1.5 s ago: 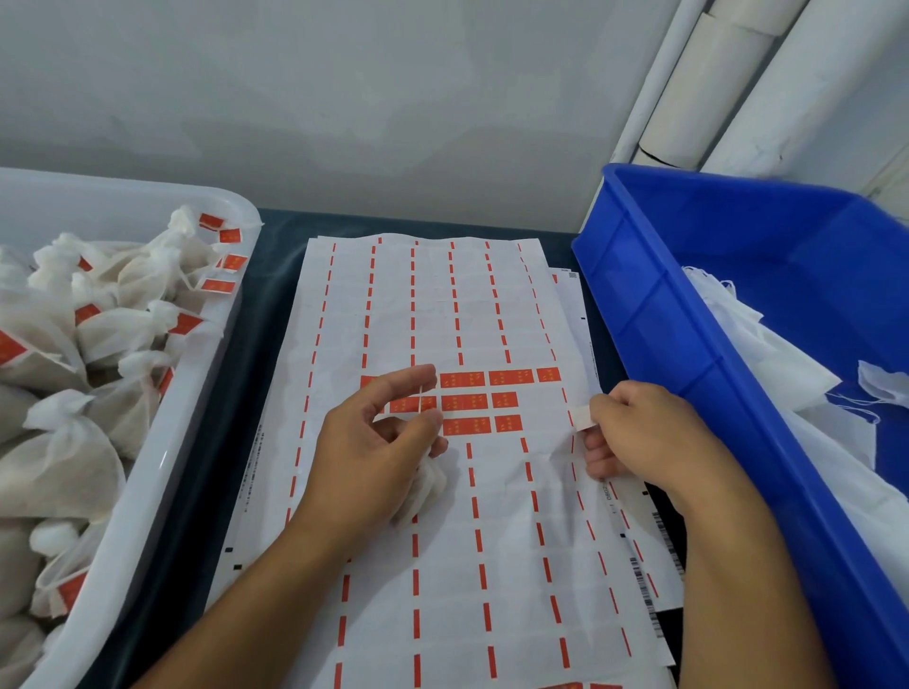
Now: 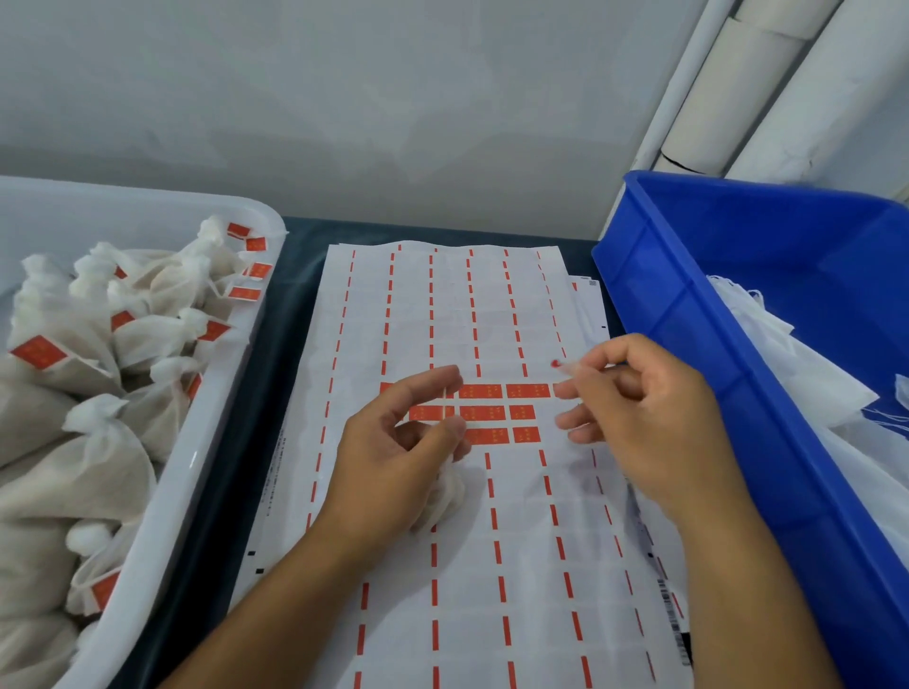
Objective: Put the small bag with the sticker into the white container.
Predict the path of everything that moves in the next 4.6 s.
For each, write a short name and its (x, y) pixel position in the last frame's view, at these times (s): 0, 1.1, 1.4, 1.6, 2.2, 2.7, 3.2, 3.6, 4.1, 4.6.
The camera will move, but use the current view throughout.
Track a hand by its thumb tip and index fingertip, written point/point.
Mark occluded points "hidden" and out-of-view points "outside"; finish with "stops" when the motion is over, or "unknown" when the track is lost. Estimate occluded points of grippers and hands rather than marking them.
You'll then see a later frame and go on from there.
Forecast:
small white drawstring bag: (442, 496) (451, 498) (453, 498) (451, 496) (452, 496) (453, 488) (445, 474) (439, 463) (431, 450) (427, 451)
red sticker: (565, 367) (481, 406) (482, 407) (482, 407) (463, 403) (471, 405) (471, 397) (464, 397) (463, 386) (472, 389)
left hand: (458, 413)/(458, 373) (455, 400)/(494, 388) (441, 402)/(484, 385) (437, 404)/(470, 385) (439, 400)/(466, 383) (458, 403)/(459, 376) (469, 409)/(456, 375) (446, 401)/(448, 394) (467, 402)/(465, 390) (462, 396)/(467, 405)
right hand: (582, 363)/(584, 373) (472, 417)/(505, 404) (473, 416)/(500, 407) (475, 418)/(501, 405) (475, 413)/(473, 406) (478, 395)/(481, 395) (483, 394)/(492, 376) (472, 391)/(485, 375) (478, 391)/(490, 376) (482, 393)/(480, 358)

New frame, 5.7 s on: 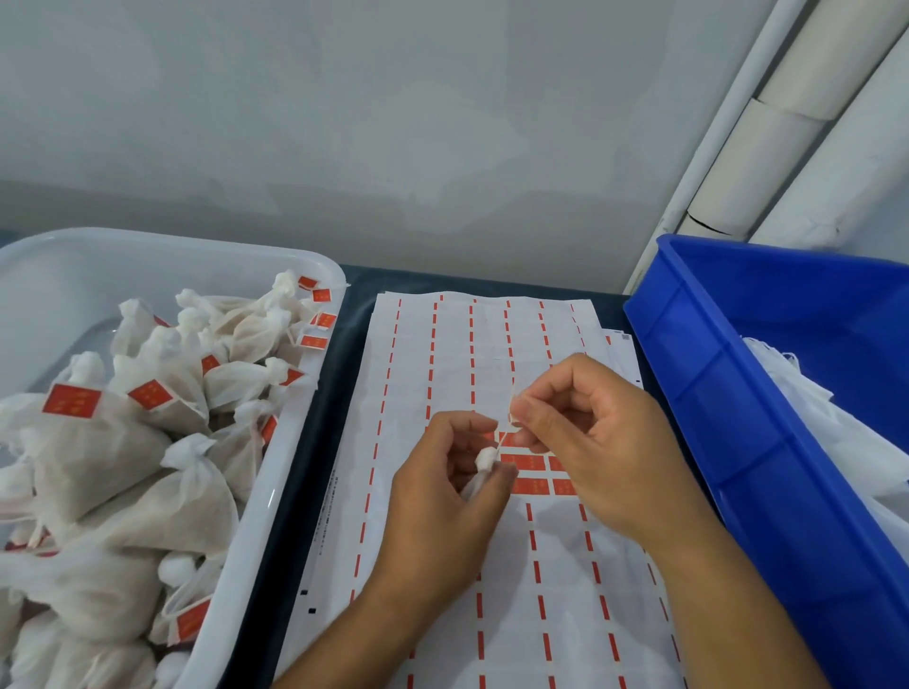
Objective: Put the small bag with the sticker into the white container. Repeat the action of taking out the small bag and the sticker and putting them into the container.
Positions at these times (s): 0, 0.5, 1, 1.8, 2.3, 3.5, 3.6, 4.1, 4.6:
small white drawstring bag: (480, 476) (337, 275) (230, 309) stops
red sticker: (514, 416) (357, 352) (222, 297) stops
small white drawstring bag: hidden hidden hidden hidden (767, 366) (810, 353) (816, 346) (643, 285) (502, 465)
left hand: (515, 461)/(494, 428) (514, 451)/(463, 379) (491, 468)/(488, 429) (497, 478)/(461, 423) (501, 482)/(465, 426) (502, 483)/(469, 429) (502, 483)/(469, 428) (513, 443)/(478, 398) (508, 440)/(498, 405)
right hand: (517, 398)/(523, 401) (315, 156)/(313, 158) (293, 219)/(290, 211) (751, 359)/(762, 358) (772, 347)/(797, 369) (839, 316)/(842, 344) (863, 294)/(858, 317) (670, 194)/(668, 206) (499, 385)/(499, 394)

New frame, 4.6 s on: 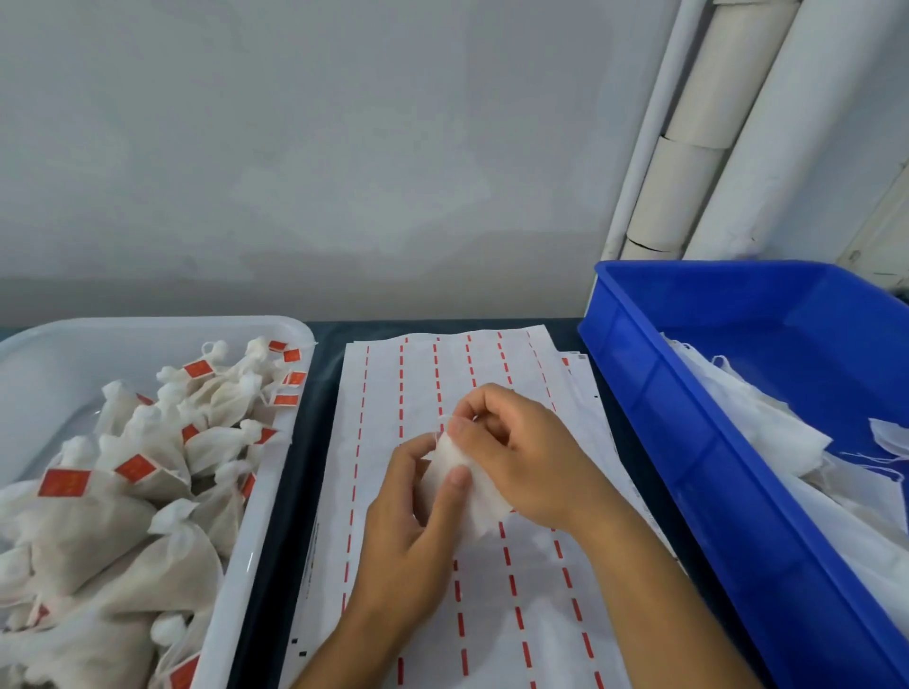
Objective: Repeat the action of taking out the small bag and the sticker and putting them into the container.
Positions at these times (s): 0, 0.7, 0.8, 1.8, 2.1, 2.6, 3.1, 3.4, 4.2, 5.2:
small white drawstring bag: (463, 490) (474, 503) (472, 504) (463, 469) (423, 468) (449, 462) (454, 491) (472, 532) (457, 533) (497, 521)
left hand: (465, 466)/(455, 436) (507, 509)/(487, 513) (504, 506)/(489, 503) (444, 463)/(498, 485) (422, 456)/(470, 475) (463, 482)/(478, 515) (480, 499)/(499, 518) (456, 490)/(481, 533) (438, 469)/(459, 512) (478, 492)/(491, 512)
right hand: (452, 418)/(453, 426) (535, 397)/(523, 408) (534, 402)/(521, 412) (473, 476)/(470, 478) (442, 508)/(439, 513) (500, 453)/(491, 465) (459, 490)/(459, 492) (469, 491)/(462, 480) (462, 517)/(439, 496) (489, 483)/(481, 486)

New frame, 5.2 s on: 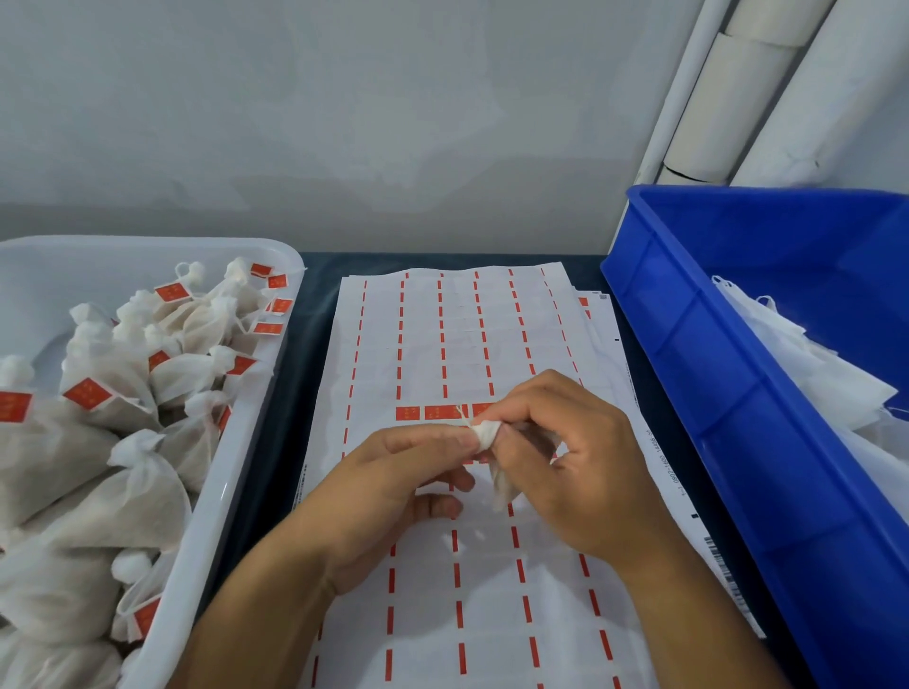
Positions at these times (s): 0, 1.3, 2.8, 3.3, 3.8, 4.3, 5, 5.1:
small white drawstring bag: (500, 466) (498, 454) (496, 473) (496, 458) (460, 459) (415, 477) (370, 451) (370, 451)
left hand: (479, 434)/(493, 456) (474, 417)/(479, 423) (462, 430)/(469, 460) (423, 412)/(414, 436) (414, 395)/(439, 416) (395, 373)/(423, 390) (512, 458)/(501, 406) (518, 460)/(503, 420)
right hand: (492, 424)/(483, 428) (493, 397)/(466, 415) (482, 418)/(483, 441) (461, 440)/(475, 386) (473, 441)/(482, 397) (586, 408)/(607, 391) (541, 420)/(534, 398) (539, 415)/(530, 396)

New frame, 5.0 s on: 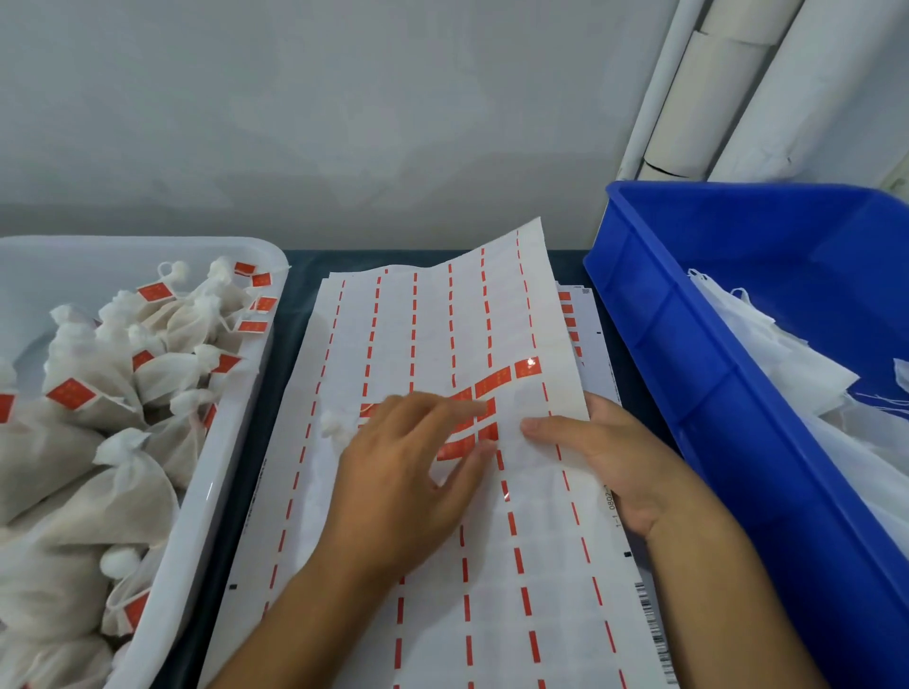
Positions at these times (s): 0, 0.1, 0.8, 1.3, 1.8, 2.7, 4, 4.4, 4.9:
left hand: (495, 448)/(484, 399) (500, 451)/(486, 413) (490, 439)/(488, 439) (487, 436)/(487, 437) (505, 449)/(497, 433) (510, 454)/(501, 436) (495, 439)/(498, 444) (513, 453)/(506, 428) (513, 449)/(504, 437)
right hand: (523, 412)/(517, 390) (520, 407)/(513, 388) (509, 404)/(505, 382) (510, 404)/(507, 387) (507, 407)/(509, 388) (505, 424)/(512, 392) stops

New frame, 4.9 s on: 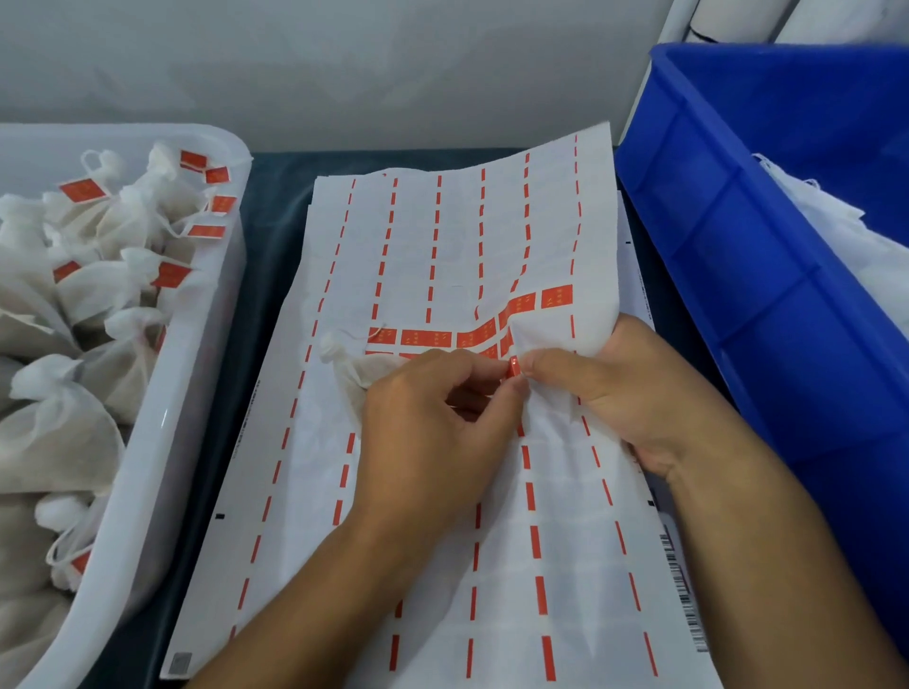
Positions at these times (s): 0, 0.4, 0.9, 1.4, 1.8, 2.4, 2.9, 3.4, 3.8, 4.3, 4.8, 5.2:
left hand: (530, 373)/(518, 360) (523, 372)/(518, 365) (510, 355)/(509, 373) (505, 358)/(507, 378) (516, 359)/(512, 378) (515, 359)/(505, 387) (519, 362)/(511, 381) (531, 369)/(521, 370) (530, 371)/(522, 355) (520, 370)/(523, 360) (534, 381)/(525, 353) (531, 375)/(527, 378)
right hand: (524, 346)/(528, 318) (517, 354)/(520, 327) (517, 351)/(519, 320) (522, 348)/(524, 319) (526, 335)/(526, 312) (531, 334)/(532, 306) (534, 332)/(532, 307) (526, 347)/(532, 320) (525, 356)/(516, 332) (525, 356)/(524, 324) stops

